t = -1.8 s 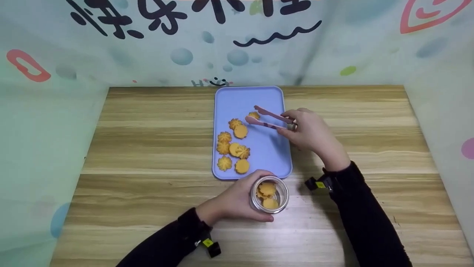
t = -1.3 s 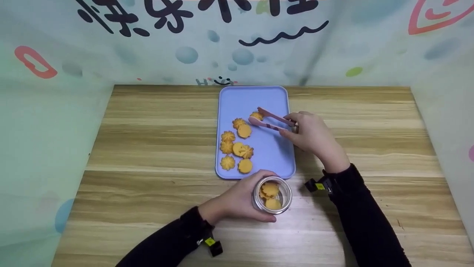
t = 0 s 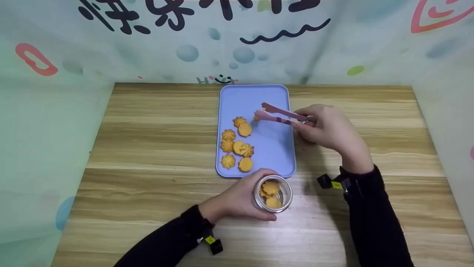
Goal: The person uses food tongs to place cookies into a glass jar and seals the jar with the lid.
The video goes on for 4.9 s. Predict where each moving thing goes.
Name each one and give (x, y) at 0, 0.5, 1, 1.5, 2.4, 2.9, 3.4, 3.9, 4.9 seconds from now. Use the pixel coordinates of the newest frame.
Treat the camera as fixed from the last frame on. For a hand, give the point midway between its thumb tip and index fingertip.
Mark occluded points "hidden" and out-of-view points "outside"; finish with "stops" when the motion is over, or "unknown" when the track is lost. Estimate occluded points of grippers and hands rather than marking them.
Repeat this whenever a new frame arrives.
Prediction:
pink food tongs: (285, 117) (301, 140) (313, 174) (302, 183) (297, 166) (279, 132) (269, 129) stops
golden flower-shaped cookie: (259, 116) (261, 144) (273, 183) (271, 192) stops
right hand: (292, 116) (315, 137) (327, 170) (312, 180) (307, 164) (289, 131) (273, 126) stops

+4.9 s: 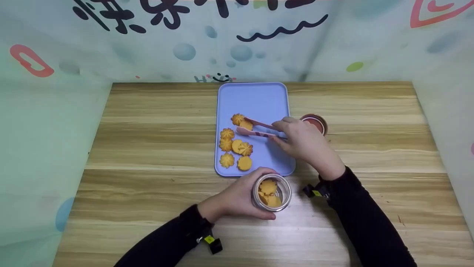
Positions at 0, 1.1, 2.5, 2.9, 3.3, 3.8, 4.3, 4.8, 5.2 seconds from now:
pink food tongs: (266, 130) (301, 147) (304, 186) (305, 183) (304, 180) (293, 157) (274, 147) (269, 145) (268, 148)
golden flower-shaped cookie: (246, 126) (267, 144) (273, 194) (278, 201) stops
right hand: (271, 128) (314, 146) (311, 183) (310, 183) (308, 179) (302, 155) (283, 143) (275, 142) (274, 145)

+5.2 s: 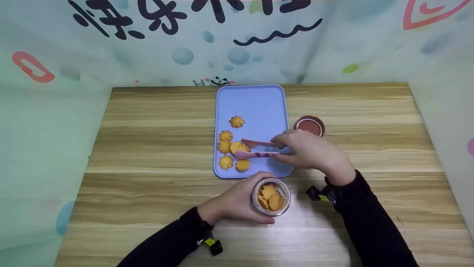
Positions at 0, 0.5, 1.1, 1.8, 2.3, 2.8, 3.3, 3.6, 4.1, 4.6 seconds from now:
pink food tongs: (266, 150) (270, 149) (285, 139) (314, 170) (311, 183) (305, 183) (305, 180) (300, 168) (292, 150) (275, 139)
golden flower-shaped cookie: (244, 150) (248, 148) (259, 138) (277, 171) (274, 188) (271, 191) (268, 192) stops
right hand: (272, 146) (277, 147) (295, 137) (329, 166) (322, 179) (315, 180) (315, 176) (311, 165) (303, 149) (286, 137)

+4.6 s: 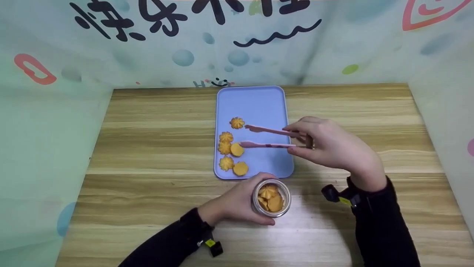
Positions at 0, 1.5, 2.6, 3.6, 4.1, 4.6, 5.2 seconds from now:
pink food tongs: (276, 139) (258, 129) (266, 125) (274, 131) (274, 133) (279, 128) (285, 126)
golden flower-shaped cookie: (237, 123) (237, 123) (244, 120) (255, 130) (254, 130) (259, 127) (262, 128)
right hand: (286, 137) (265, 128) (273, 123) (281, 129) (280, 131) (286, 128) (292, 128)

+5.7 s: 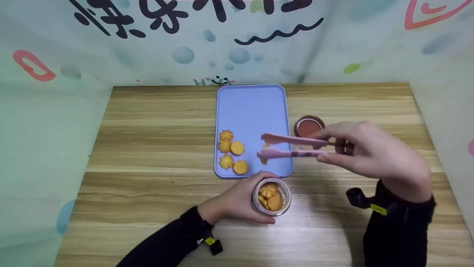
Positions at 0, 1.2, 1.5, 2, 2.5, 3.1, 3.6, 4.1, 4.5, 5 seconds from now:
pink food tongs: (299, 147) (304, 185) (302, 182) (295, 170) (270, 147) (260, 143) (261, 149) (262, 150) (268, 146) (275, 140)
golden flower-shaped cookie: (264, 154) (275, 193) (272, 197) hidden hidden hidden hidden hidden hidden hidden
right hand: (314, 146) (313, 180) (310, 179) (307, 168) (280, 145) (267, 140) (266, 145) (269, 148) (276, 144) (284, 139)

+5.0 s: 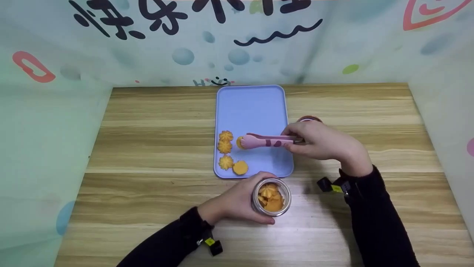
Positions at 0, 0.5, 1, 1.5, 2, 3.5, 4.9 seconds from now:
pink food tongs: (274, 141) (295, 134) (311, 152) (314, 181) (305, 187) (292, 162) (263, 161)
golden flower-shaped cookie: (242, 142) (256, 133) (267, 154) (274, 191) (271, 197) (276, 205) (276, 205)
right hand: (284, 140) (304, 134) (325, 151) (326, 178) (313, 184) (304, 161) (270, 158)

